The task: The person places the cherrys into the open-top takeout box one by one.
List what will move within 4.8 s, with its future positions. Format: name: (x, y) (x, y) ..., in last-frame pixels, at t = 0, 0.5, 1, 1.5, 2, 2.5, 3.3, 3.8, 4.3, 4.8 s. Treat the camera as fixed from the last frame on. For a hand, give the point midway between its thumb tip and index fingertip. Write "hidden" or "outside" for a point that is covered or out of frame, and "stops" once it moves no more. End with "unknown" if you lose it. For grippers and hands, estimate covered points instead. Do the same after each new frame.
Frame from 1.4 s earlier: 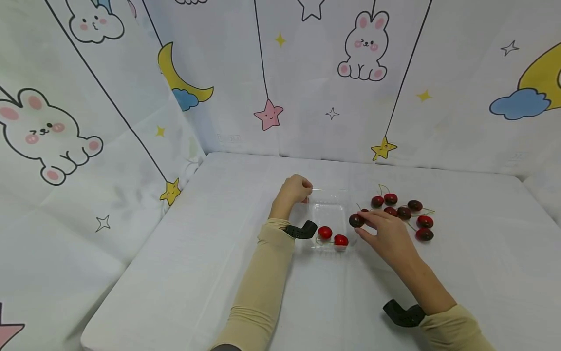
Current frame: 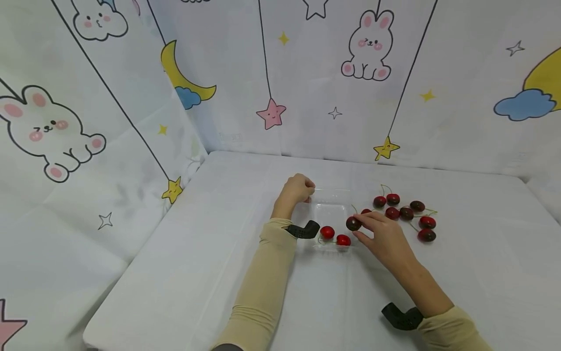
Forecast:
dark red cherry: (353, 223) (351, 224) (349, 225) (348, 226) (346, 227) (345, 228) (343, 229) (340, 229) (344, 232) (342, 234)
right hand: (358, 227) (355, 227) (353, 228) (352, 229) (350, 230) (349, 232) (347, 232) stops

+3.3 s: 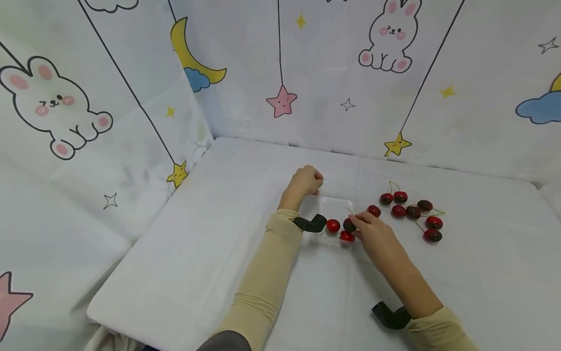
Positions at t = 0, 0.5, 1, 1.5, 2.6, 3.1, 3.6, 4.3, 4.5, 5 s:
right hand: (355, 228) (354, 231) (353, 233) (351, 230) (405, 209) (434, 227) (432, 237) stops

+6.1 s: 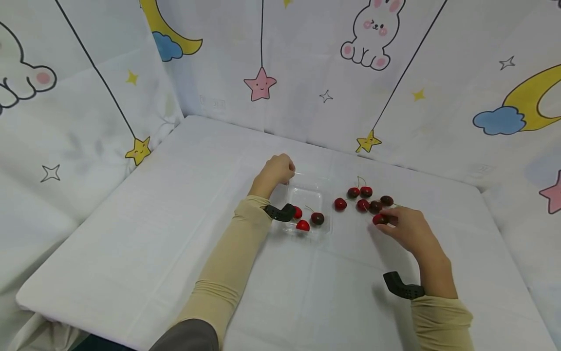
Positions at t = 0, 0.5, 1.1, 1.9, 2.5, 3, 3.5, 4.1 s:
red and dark cherry: (380, 219) (378, 216) (375, 212) (367, 208) (361, 207) (354, 207) (347, 208) (342, 210)
right hand: (381, 222) (379, 218) (377, 214) (371, 211) (364, 208) (357, 208) (350, 211) (345, 212)

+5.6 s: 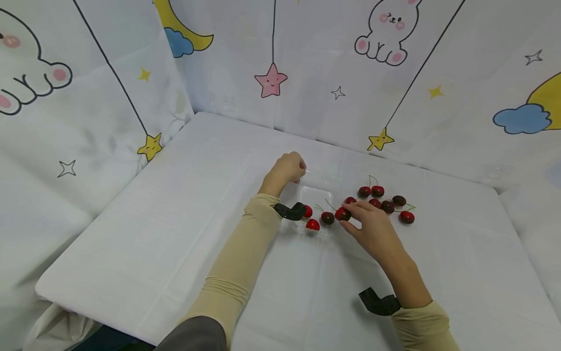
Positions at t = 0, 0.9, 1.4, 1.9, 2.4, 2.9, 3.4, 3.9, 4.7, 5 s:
red and dark cherry: (343, 214) (334, 218) (331, 219) (330, 219) (328, 221) stops
right hand: (344, 216) (336, 220) (333, 222) (331, 223) stops

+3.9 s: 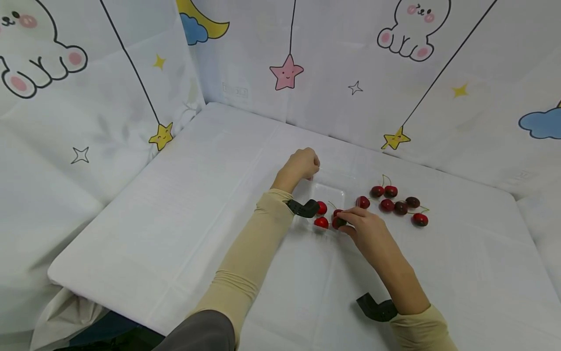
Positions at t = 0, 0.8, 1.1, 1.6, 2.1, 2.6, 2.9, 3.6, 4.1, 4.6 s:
right hand: (341, 225) (342, 224) (341, 224) (341, 223) (345, 220) (358, 214) (364, 212) (381, 209) (401, 208) (418, 210)

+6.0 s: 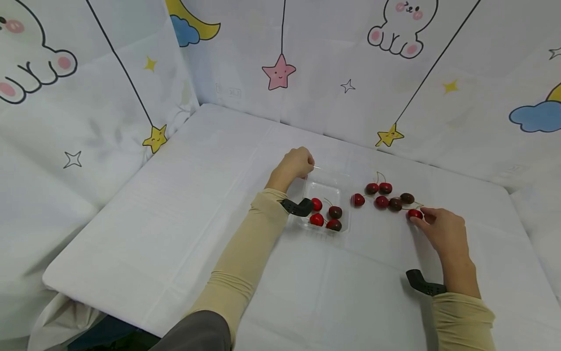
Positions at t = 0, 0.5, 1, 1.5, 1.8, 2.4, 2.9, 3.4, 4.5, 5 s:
red and dark cherry: (415, 215) (414, 214) (416, 214) (418, 213) (419, 211) (420, 209) (422, 208) (423, 206) (421, 199) (418, 196)
right hand: (420, 217) (419, 217) (419, 217) (421, 216) (423, 215) (424, 213) (426, 210) (427, 208) (428, 199) (425, 196)

